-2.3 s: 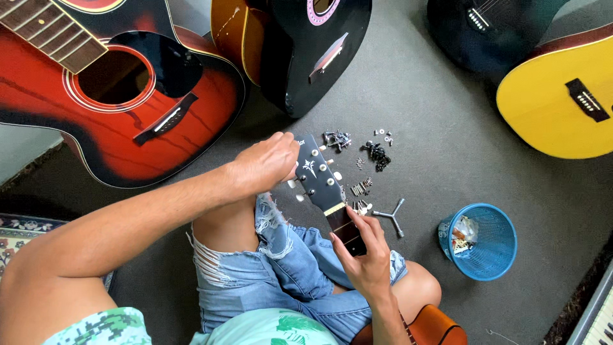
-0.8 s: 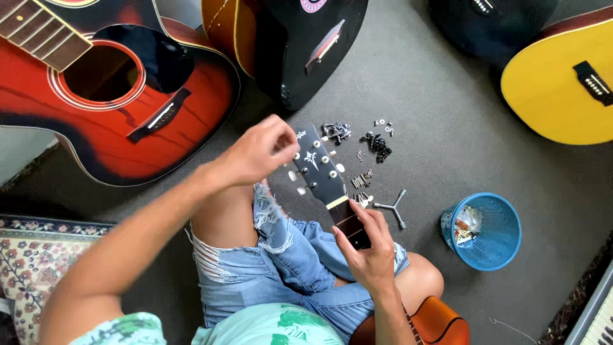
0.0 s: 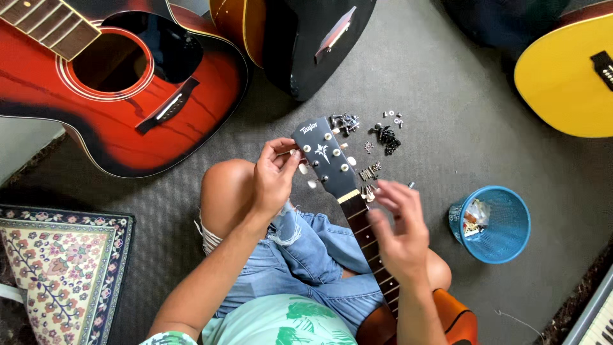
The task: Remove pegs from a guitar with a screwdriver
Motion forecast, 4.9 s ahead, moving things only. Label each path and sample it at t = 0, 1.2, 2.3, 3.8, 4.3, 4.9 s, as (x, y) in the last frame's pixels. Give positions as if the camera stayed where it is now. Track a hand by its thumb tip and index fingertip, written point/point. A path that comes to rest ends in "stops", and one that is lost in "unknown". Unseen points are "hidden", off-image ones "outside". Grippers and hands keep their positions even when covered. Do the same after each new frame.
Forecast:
left hand: (297, 154)/(293, 144) (299, 157)/(304, 144) (298, 157)/(305, 147) (305, 158)/(304, 142) (310, 152)/(307, 142) (311, 152)/(310, 144)
right hand: (375, 213)/(378, 184) (388, 114)/(336, 119) (391, 130)/(342, 128) (393, 134)/(351, 134) (386, 138)/(350, 138) (350, 234)/(368, 201)

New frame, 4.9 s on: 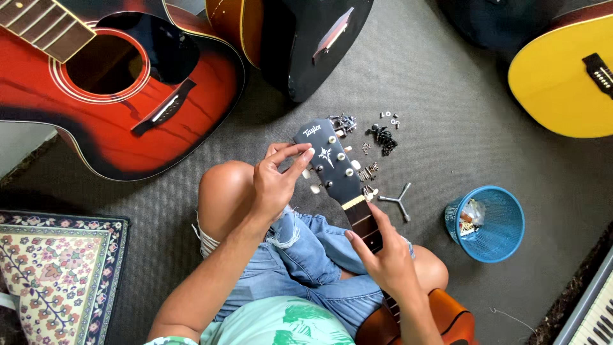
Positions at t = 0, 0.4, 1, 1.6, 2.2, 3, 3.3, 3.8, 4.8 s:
orange acoustic guitar with black headstock: (378, 262) (376, 259) (379, 262) (392, 270) (388, 266) (386, 270) (391, 276) stops
silver tuning peg bushing: (311, 150) (308, 150) (277, 127) hidden hidden hidden hidden hidden hidden
left hand: (310, 154)/(309, 146) (310, 157)/(307, 145) (281, 137)/(273, 125) (316, 167)/(317, 159) (313, 167)/(326, 157) (334, 171)/(334, 162) (342, 179)/(344, 170) (342, 177)/(338, 167) (348, 177)/(345, 173)
right hand: (350, 236)/(367, 203) (348, 233)/(363, 203) (348, 233)/(362, 203) (344, 232)/(357, 204) (340, 229)/(352, 200) (348, 238)/(363, 207) stops

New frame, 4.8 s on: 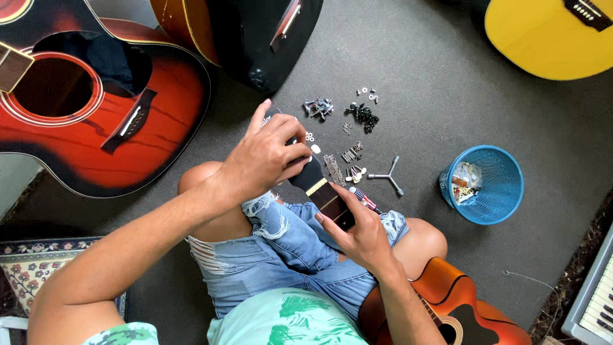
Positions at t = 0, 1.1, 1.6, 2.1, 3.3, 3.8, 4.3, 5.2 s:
left hand: (307, 159)/(304, 155) (303, 161)/(304, 155) (303, 162)/(304, 157) (303, 161)/(304, 157) (301, 162)/(301, 152) (280, 130)/(278, 120) (268, 181)/(266, 182) (301, 139)/(301, 131)
right hand: (321, 220)/(328, 187) (377, 142)/(326, 126) (394, 134)/(332, 127) (393, 137)/(329, 130) (394, 142)/(342, 133) (323, 231)/(334, 193) (334, 236)/(348, 205) (326, 228)/(336, 199)

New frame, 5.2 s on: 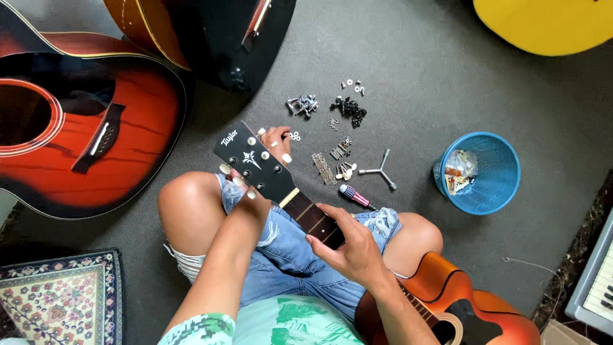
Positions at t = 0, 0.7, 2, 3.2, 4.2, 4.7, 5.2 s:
silver tuning peg bushing: (265, 155) (265, 155) (272, 156) (227, 123) hidden hidden hidden
left hand: (288, 138)/(287, 130) (247, 127)/(246, 117) (273, 163)/(267, 152) (226, 128)/(222, 119) (291, 139)/(288, 132) (221, 117)/(223, 109) (249, 156)/(247, 143)
right hand: (310, 239)/(319, 208) (314, 240)/(322, 210) (315, 244)/(325, 212) (317, 247)/(328, 216) (315, 244)/(322, 213) (316, 249)/(328, 216) (319, 250)/(330, 217)

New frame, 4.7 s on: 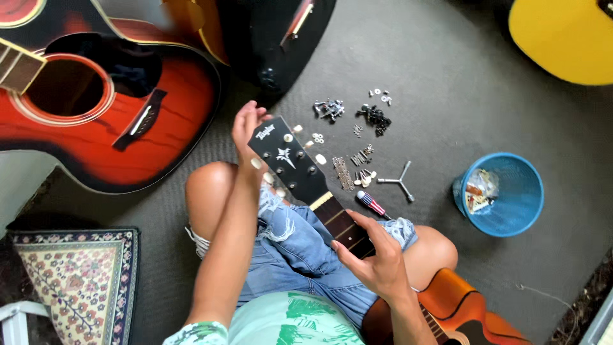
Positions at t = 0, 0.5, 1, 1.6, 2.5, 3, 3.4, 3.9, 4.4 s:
silver tuning peg bushing: (288, 138) (289, 139) (288, 139) (286, 139) (249, 104) hidden hidden hidden hidden
left hand: (254, 110)/(256, 103) (283, 146)/(283, 133) (285, 146)/(280, 137) (283, 152)/(285, 137) (249, 113)/(246, 105) (306, 141)/(303, 143) (320, 141)/(318, 138) stops

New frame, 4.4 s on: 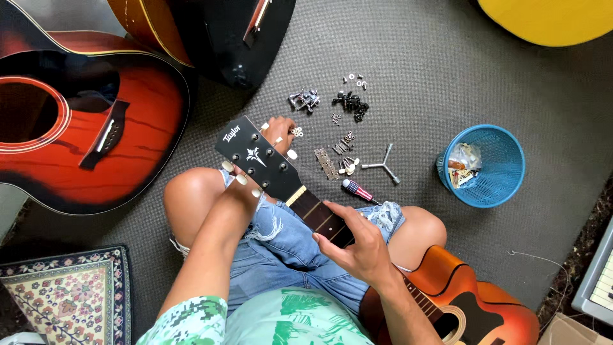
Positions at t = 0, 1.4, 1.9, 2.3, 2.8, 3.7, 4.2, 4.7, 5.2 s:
left hand: (295, 136)/(295, 128) (244, 150)/(246, 121) (248, 136)/(239, 109) (265, 141)/(251, 111) (280, 158)/(259, 113) (272, 192)/(256, 176) (275, 186)/(260, 171) stops
right hand: (316, 238)/(328, 204) (328, 245)/(341, 214) (323, 245)/(335, 213) (324, 245)/(337, 212) (322, 243)/(334, 212) (323, 241)/(335, 209) (325, 239)/(338, 206) (326, 236)/(340, 205) (330, 247)/(343, 205)

